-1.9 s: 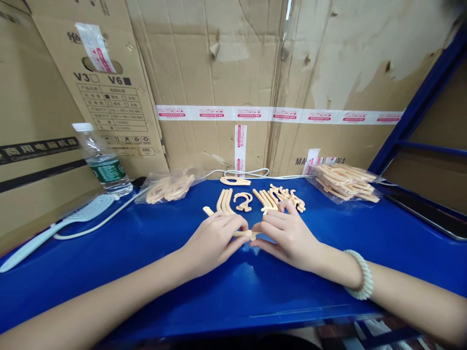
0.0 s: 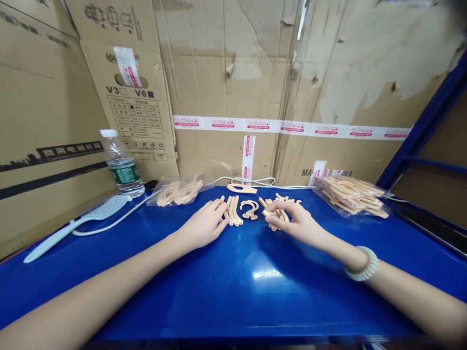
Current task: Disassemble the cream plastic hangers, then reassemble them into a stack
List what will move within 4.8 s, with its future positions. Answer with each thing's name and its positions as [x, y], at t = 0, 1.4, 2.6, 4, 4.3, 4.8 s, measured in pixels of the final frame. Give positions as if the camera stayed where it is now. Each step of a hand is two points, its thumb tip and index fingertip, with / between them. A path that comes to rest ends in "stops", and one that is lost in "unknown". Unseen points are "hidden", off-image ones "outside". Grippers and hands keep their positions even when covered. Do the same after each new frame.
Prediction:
cream plastic hanger hook: [273, 213] [286, 209] [294, 210] stops
left hand: [227, 218]/[231, 215] [246, 243]/[241, 213] unknown
right hand: [265, 217]/[266, 217] [275, 218]/[269, 210] [296, 225]/[284, 209] [296, 225]/[284, 209] [297, 225]/[284, 208] [292, 221]/[282, 202]

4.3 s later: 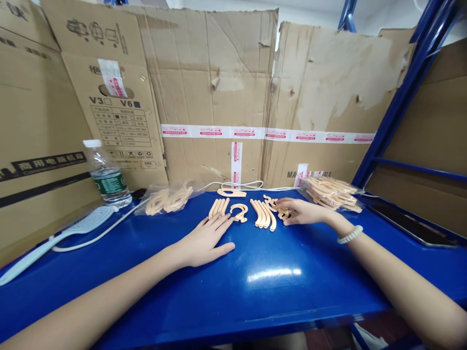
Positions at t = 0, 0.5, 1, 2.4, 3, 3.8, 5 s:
cream folding plastic hanger: [231, 193] [231, 193] [231, 193] [242, 237] [235, 233] [229, 252] [223, 266]
cream plastic hanger arm: hidden hidden hidden [255, 241] [249, 233] [240, 238] [233, 258]
small cream hanger end piece: hidden hidden hidden [265, 211] [261, 190] [269, 204] [293, 246]
small cream hanger end piece: hidden hidden hidden [244, 209] [226, 201] hidden hidden
left hand: [236, 245]/[234, 219] [229, 227]/[230, 211] [221, 215]/[223, 215] [244, 226]/[243, 223] [227, 215]/[226, 214] [243, 233]/[248, 236] [244, 236]/[237, 251]
right hand: [283, 224]/[272, 209] [278, 221]/[269, 203] [241, 196]/[242, 192] [254, 216]/[253, 215] [262, 209]/[266, 211] [252, 228]/[257, 222] [265, 225]/[260, 230]

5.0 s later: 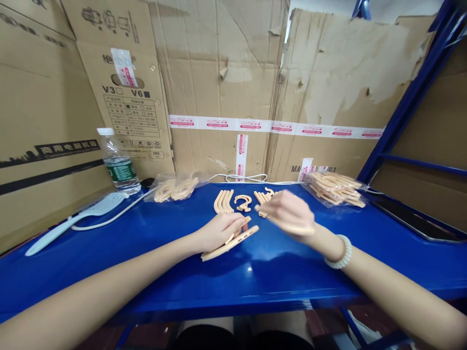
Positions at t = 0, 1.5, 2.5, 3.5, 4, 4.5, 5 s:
cream folding plastic hanger: [229, 243] [232, 225] [237, 217] [232, 213] stops
cream plastic hanger arm: [237, 240] [244, 213] [265, 206] [274, 199] [264, 198] [258, 202] [255, 204]
cream plastic hanger hook: hidden [237, 220] [246, 211] [241, 209] stops
left hand: [249, 220]/[241, 234] [231, 196]/[243, 197] [242, 206]/[242, 211] [232, 201]/[235, 205] [233, 203]/[238, 207] [233, 203]/[237, 208] [237, 203]/[236, 210]
right hand: [269, 210]/[264, 215] [249, 242]/[243, 243] [256, 225]/[253, 233] [268, 210]/[262, 218] [262, 206]/[257, 209] [262, 205]/[254, 203] [260, 210]/[254, 213]

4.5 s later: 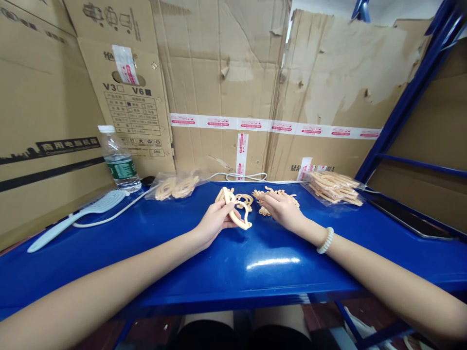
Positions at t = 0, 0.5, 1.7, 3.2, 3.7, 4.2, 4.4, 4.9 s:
cream folding plastic hanger: [234, 213] [235, 214] [237, 218] [235, 224] [236, 223] [227, 229] [223, 227] [218, 222]
cream plastic hanger hook: [243, 207] [244, 208] [259, 229] [229, 240] [232, 243] [228, 238] [228, 233] [233, 216]
small cream hanger end piece: hidden hidden [243, 195] [270, 229] [261, 218] [254, 222] [277, 194] [288, 199]
left hand: [235, 201]/[239, 206] [239, 201]/[238, 207] [245, 205]/[244, 210] [241, 220]/[246, 215] [242, 219]/[240, 222] [237, 213]/[238, 217] [234, 206]/[236, 210] [227, 192]/[228, 199]
right hand: [263, 203]/[255, 201] [261, 208]/[255, 211] [258, 216]/[248, 204] [256, 219]/[257, 223] [255, 220]/[262, 232] [258, 223]/[255, 228] [274, 196]/[269, 198] [280, 192]/[282, 196]

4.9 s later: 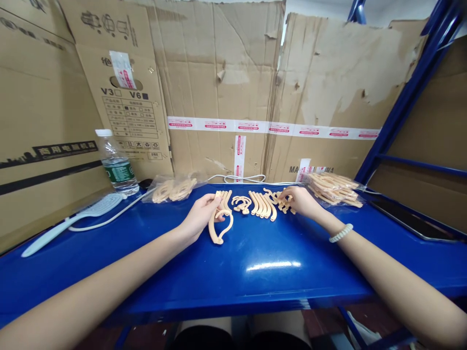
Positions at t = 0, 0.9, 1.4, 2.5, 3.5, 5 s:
cream folding plastic hanger: [214, 226] [234, 224] [226, 221] [203, 198] [210, 203] [213, 199]
cream plastic hanger hook: [228, 219] [257, 213] [257, 210] [266, 201] [246, 200] [243, 204]
left hand: [222, 195]/[223, 201] [228, 202]/[228, 180] [243, 227]/[239, 229] [217, 204]/[217, 207] [211, 214]/[214, 211] [221, 215]/[224, 211]
right hand: [277, 193]/[279, 198] [246, 233]/[244, 230] [245, 231]/[244, 226] [260, 201]/[256, 201] [244, 200]/[238, 196] [267, 176]/[263, 185]

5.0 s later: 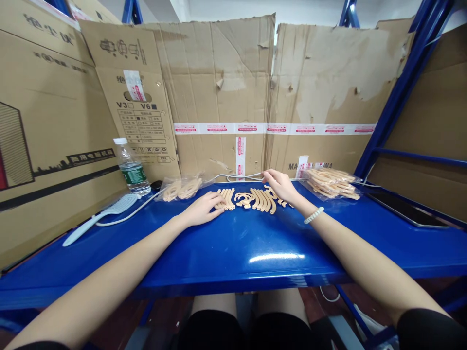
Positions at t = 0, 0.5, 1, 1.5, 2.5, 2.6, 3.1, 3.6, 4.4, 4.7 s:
left hand: [225, 208]/[227, 206] [224, 208]/[227, 205] [234, 221]/[236, 202] [234, 221]/[238, 203] [235, 221]/[240, 205] [235, 221]/[240, 205] [235, 221]/[240, 205] [235, 221]/[240, 205] [230, 209]/[232, 195] [227, 207]/[228, 194]
right hand: [265, 172]/[261, 181] [267, 170]/[264, 181] [269, 185]/[265, 181] [273, 178]/[269, 178] stops

